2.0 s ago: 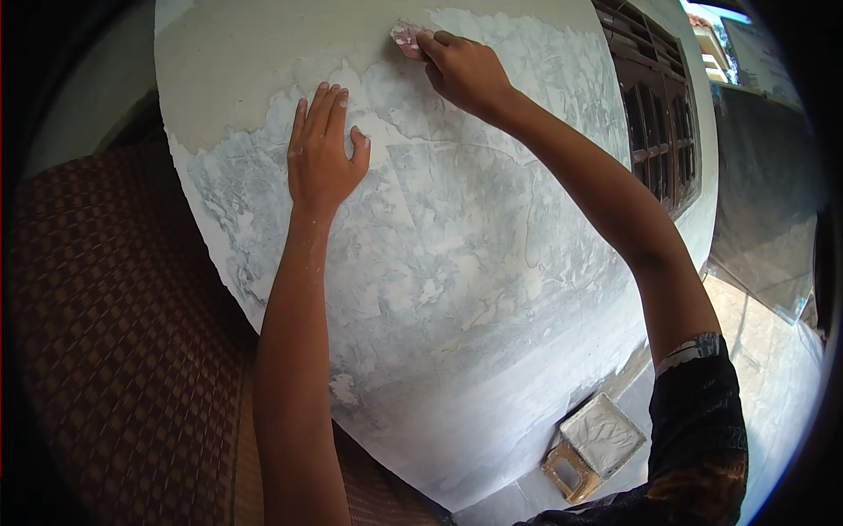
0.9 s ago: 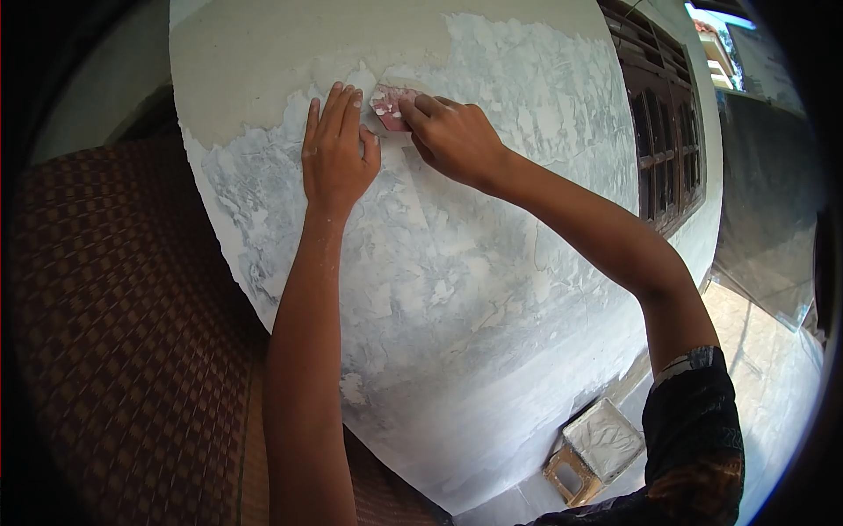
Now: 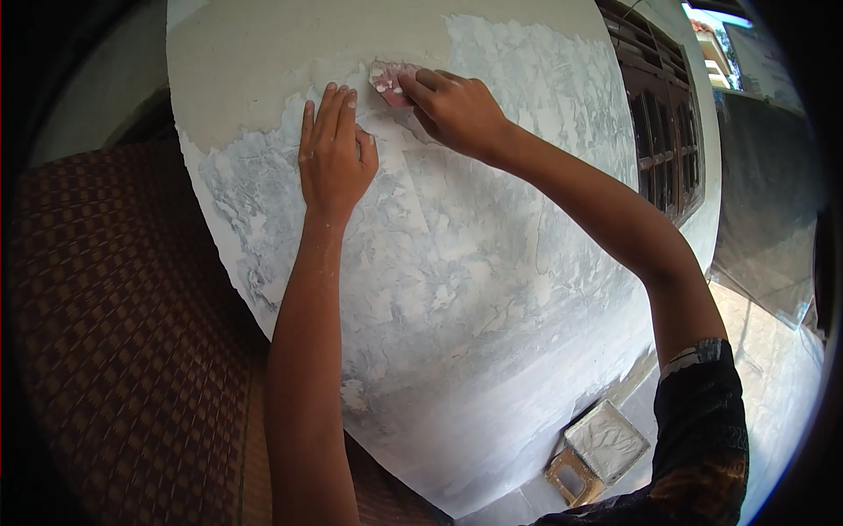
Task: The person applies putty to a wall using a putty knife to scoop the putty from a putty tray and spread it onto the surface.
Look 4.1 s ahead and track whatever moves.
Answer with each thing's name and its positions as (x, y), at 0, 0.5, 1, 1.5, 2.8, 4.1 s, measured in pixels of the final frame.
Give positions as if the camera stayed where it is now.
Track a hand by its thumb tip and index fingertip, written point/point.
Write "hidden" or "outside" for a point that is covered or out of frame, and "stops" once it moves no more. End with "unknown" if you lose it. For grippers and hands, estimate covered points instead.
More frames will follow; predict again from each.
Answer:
red plastic putty knife: (393, 83) (397, 34) (410, 40) (420, 78) (433, 104) (393, 91)
right hand: (416, 100)/(406, 80) (421, 56)/(414, 43) (436, 61)/(428, 46) (444, 91)/(430, 72) (454, 110)/(442, 86) (422, 94)/(405, 73)

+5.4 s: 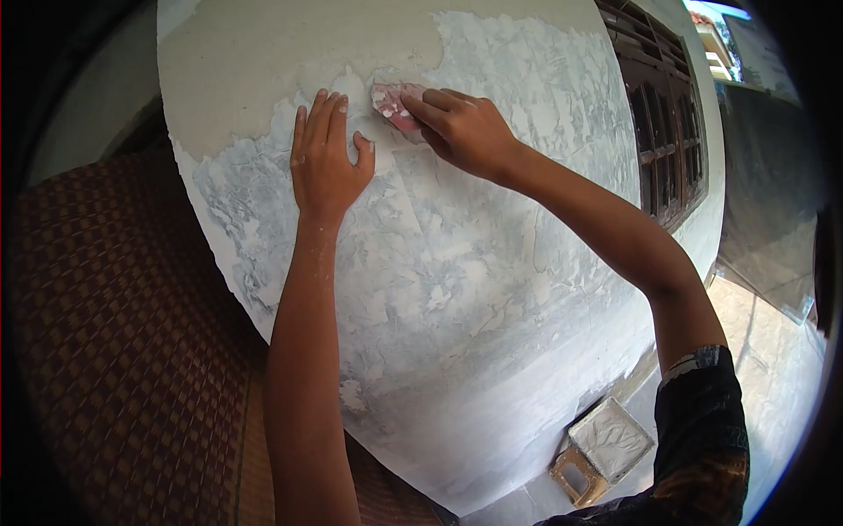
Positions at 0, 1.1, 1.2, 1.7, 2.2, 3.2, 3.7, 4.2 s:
red plastic putty knife: (398, 108) (421, 42) (417, 92) (406, 77) (399, 35) (412, 61) (420, 82) (575, 194)
right hand: (425, 118)/(410, 98) (444, 63)/(436, 51) (441, 97)/(430, 82) (432, 90)/(418, 72) (421, 57)/(409, 38) (437, 78)/(425, 63) (447, 101)/(433, 83) (589, 205)/(579, 211)

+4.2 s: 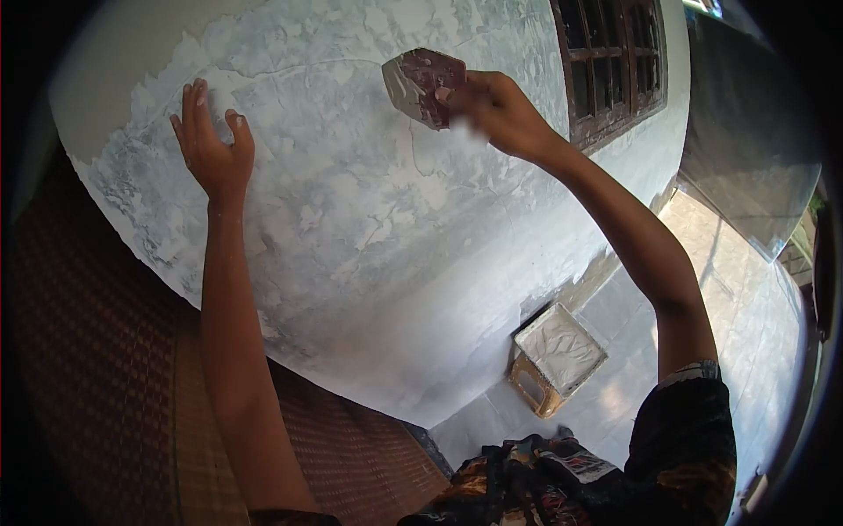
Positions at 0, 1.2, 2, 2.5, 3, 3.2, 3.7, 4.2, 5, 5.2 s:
red plastic putty knife: (424, 87) (581, 292) (536, 365) (532, 366) (545, 368) (541, 383) (544, 364) (535, 352) (535, 341) (534, 341)
left hand: (230, 111)/(209, 80) (541, 285)/(532, 269) (521, 341)/(518, 331) (514, 345)/(511, 335) (513, 347)/(511, 338) (513, 348)/(510, 340) (513, 351)/(507, 343) (527, 347)/(519, 341) (523, 356)/(514, 350) (522, 358)/(513, 352)
right hand: (441, 96)/(438, 105) (583, 295)/(579, 299) (538, 370)/(537, 372) (533, 375)/(533, 376) (540, 372)/(537, 376) (537, 385)/(533, 388) (551, 367)/(551, 369) (542, 358)/(541, 359) (535, 345)/(538, 345) (535, 344)/(537, 344)

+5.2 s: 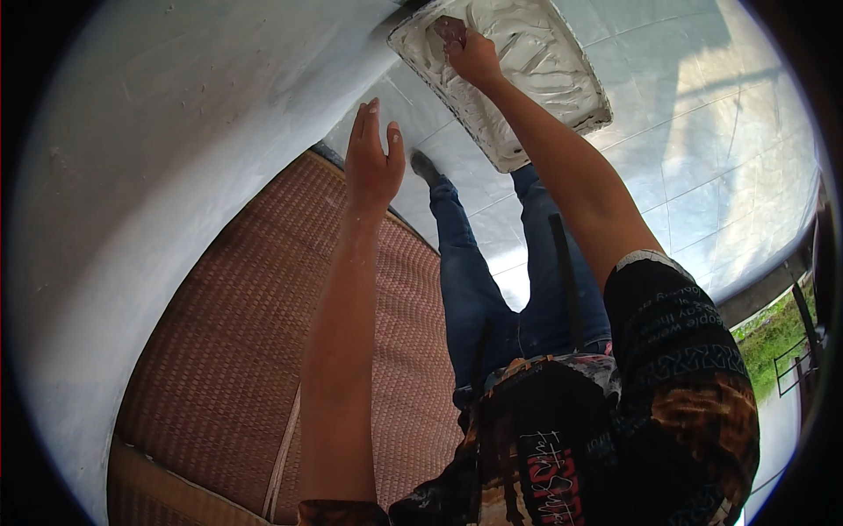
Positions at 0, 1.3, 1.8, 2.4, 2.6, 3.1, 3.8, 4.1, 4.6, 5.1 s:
red plastic putty knife: (449, 32) (470, 74) (472, 147) hidden hidden hidden hidden hidden hidden hidden
left hand: (394, 124)/(375, 99) (391, 148)/(370, 122) (294, 228)/(261, 178) unknown
right hand: (451, 43)/(458, 38) (476, 80)/(476, 82) (492, 159)/(469, 131) unknown

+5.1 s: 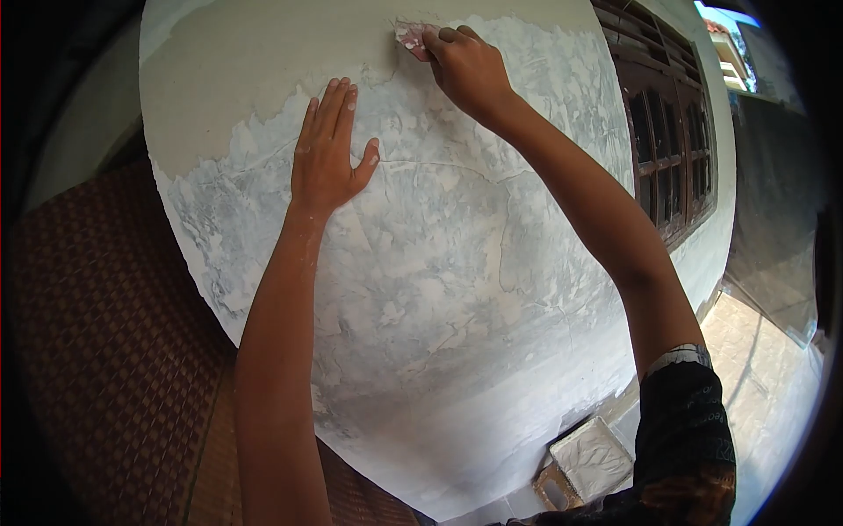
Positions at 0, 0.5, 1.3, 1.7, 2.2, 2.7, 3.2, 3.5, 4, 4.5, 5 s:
red plastic putty knife: (416, 39) (417, 32) (390, 99) (387, 105) (398, 79) (390, 38) (388, 38) (403, 95) (417, 95) (426, 89) (420, 65)
right hand: (430, 56)/(431, 50) (429, 52)/(428, 49) (405, 106)/(406, 103) (399, 108)/(401, 103) (412, 90)/(410, 81) (400, 55)/(401, 43) (406, 54)/(398, 40) (416, 105)/(413, 94) (435, 98)/(431, 92) (439, 96)/(438, 87) (437, 73)/(433, 70)

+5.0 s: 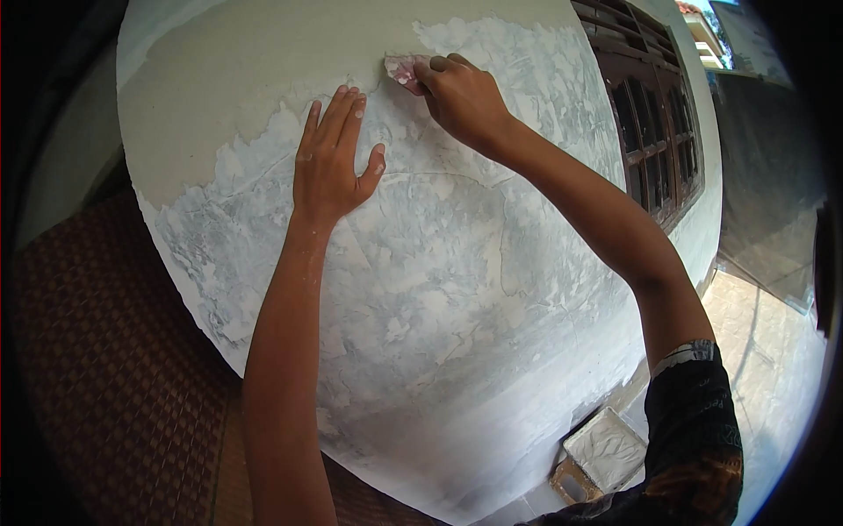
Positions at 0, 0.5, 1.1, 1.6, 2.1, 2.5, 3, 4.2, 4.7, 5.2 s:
red plastic putty knife: (406, 72) (403, 42) (382, 37) (378, 66) (370, 108) (404, 85) (393, 103) (419, 84) (397, 101) (371, 67)
right hand: (423, 79)/(419, 77) (422, 58)/(414, 57) (402, 52)/(399, 51) (399, 85)/(390, 84) (390, 116)/(386, 113) (423, 96)/(413, 93) (418, 103)/(406, 100) (438, 96)/(428, 89) (427, 100)/(412, 98) (400, 82)/(383, 77)

